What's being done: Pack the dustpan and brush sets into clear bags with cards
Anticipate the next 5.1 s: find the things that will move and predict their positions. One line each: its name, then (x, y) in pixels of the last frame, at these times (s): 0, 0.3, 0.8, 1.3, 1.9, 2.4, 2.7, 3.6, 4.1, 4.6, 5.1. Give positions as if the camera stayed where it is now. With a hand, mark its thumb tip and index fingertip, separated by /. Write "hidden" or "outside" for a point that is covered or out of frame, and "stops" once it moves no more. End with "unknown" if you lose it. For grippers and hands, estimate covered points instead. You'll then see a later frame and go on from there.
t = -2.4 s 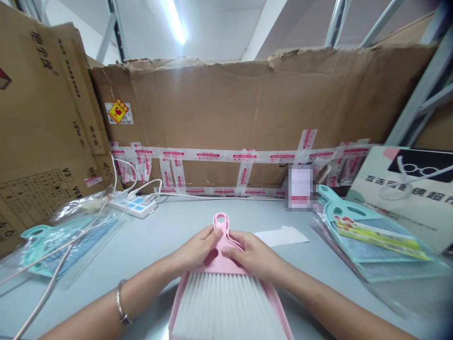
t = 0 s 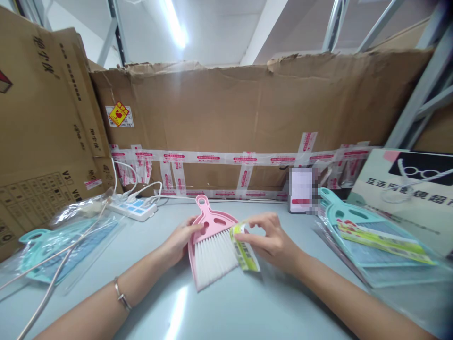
pink dustpan: (214, 244) (214, 243) (226, 248) (217, 218) (234, 232) (231, 236) (233, 232) (228, 251) (237, 226) (227, 226) (221, 232)
pink brush with white bristles: (213, 239) (214, 239) (223, 241) (212, 210) (229, 226) (227, 228) (230, 223) (225, 240) (232, 219) (225, 218) (221, 226)
yellow-green printed card with white back: (245, 248) (250, 236) (229, 262) (221, 214) (242, 234) (241, 237) (245, 234) (235, 248) (246, 233) (231, 230) (224, 236)
clear plastic bag: (85, 212) (85, 212) (85, 212) (85, 212) (79, 216) (104, 207) (122, 200) (218, 214) (229, 205) (224, 216) (222, 230)
left hand: (209, 225)/(207, 220) (208, 223)/(209, 221) (220, 233)/(223, 223) (210, 221)/(200, 202) (128, 205)/(117, 207) unknown
right hand: (252, 234)/(236, 237) (257, 228)/(247, 232) (242, 258)/(233, 249) (247, 220)/(267, 199) (238, 232)/(238, 224) (238, 236)/(236, 227) (242, 231)/(237, 224) (236, 243)/(229, 230) (243, 232)/(241, 219) (249, 221)/(249, 215) (243, 232)/(235, 225)

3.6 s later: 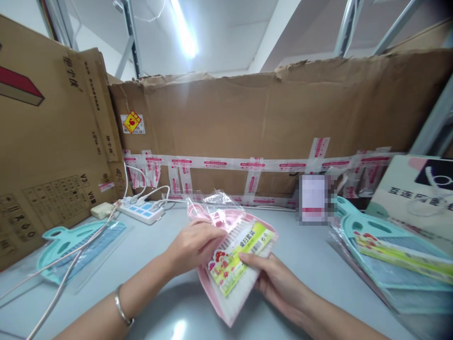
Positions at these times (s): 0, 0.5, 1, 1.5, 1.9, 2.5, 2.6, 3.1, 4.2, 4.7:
pink dustpan: (234, 260) (243, 234) (233, 233) (227, 240) (231, 226) (233, 230) (235, 232) (233, 233) (234, 255) (239, 254)
pink brush with white bristles: (231, 247) (238, 226) (231, 225) (227, 233) (230, 221) (232, 225) (233, 226) (232, 227) (233, 247) (236, 246)
yellow-green printed card with white back: (241, 257) (252, 242) (237, 237) (230, 244) (231, 228) (233, 234) (237, 235) (233, 236) (241, 259) (241, 257)
clear plastic bag: (223, 222) (234, 213) (230, 224) (227, 238) (230, 226) (232, 231) (235, 233) (233, 235) (235, 260) (240, 261)
left hand: (216, 241)/(229, 235) (202, 213)/(209, 212) (220, 245)/(222, 222) (213, 228)/(217, 233) (215, 239)/(207, 221) (216, 249)/(215, 231) (218, 252)/(219, 233) (208, 251)/(210, 221) (219, 326)/(224, 274) (222, 270)/(218, 272)
right hand: (242, 251)/(235, 237) (249, 240)/(248, 226) (256, 229)/(256, 223) (250, 240)/(242, 233) (255, 231)/(256, 233) (243, 252)/(242, 231) (237, 265)/(229, 253) (242, 268)/(240, 274) (280, 300)/(282, 297) (268, 264)/(280, 265)

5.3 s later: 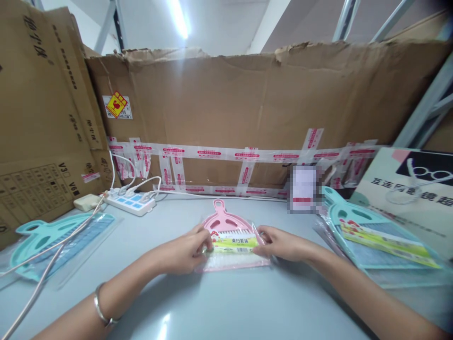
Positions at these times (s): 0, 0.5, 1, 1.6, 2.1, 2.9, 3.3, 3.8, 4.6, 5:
pink dustpan: (231, 240) (217, 241) (217, 226) (217, 223) (218, 219) (234, 223) (226, 239) (164, 205) (180, 219) (180, 218)
pink brush with white bristles: (229, 232) (215, 232) (214, 218) (214, 218) (214, 212) (232, 215) (229, 234) (240, 209) (223, 226) (223, 226)
yellow-green printed card with white back: (234, 243) (221, 245) (227, 232) (233, 240) (246, 234) (273, 222) stops
clear plastic bag: (233, 246) (221, 250) (219, 230) (219, 225) (219, 218) (99, 188) (107, 213) stops
left hand: (202, 259)/(211, 247) (206, 220)/(205, 212) (201, 211)/(194, 214) (196, 208)/(186, 218) (199, 211)/(190, 223) (158, 181)/(141, 170) (204, 223)/(203, 207) (165, 206)/(150, 199) (156, 235)/(173, 219) (170, 234)/(185, 225)
right hand: (255, 251)/(254, 241) (246, 231)/(246, 214) (240, 223)/(243, 222) (242, 223)/(242, 226) (243, 217)/(243, 217) (249, 219)/(248, 215) (250, 218)/(251, 204) (242, 220)/(239, 218) (291, 222)/(281, 214) (407, 243)/(427, 251)

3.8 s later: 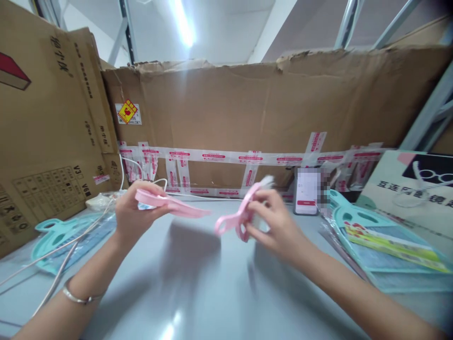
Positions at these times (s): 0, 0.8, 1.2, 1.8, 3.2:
pink dustpan: (173, 204) (187, 219) stops
pink brush with white bristles: (244, 210) (228, 226) (228, 226) (228, 226) hidden
bagged teal dustpan set with card: (389, 246) (389, 246) (393, 251) (257, 227) (242, 250)
left hand: (175, 205)/(161, 198) (164, 233)/(180, 219) (178, 233)/(192, 224) (226, 216)/(225, 210) (213, 215)/(213, 223)
right hand: (247, 220)/(244, 217) (295, 223)/(285, 215) (417, 247)/(439, 257) (282, 199)/(287, 204) (255, 224)/(255, 222)

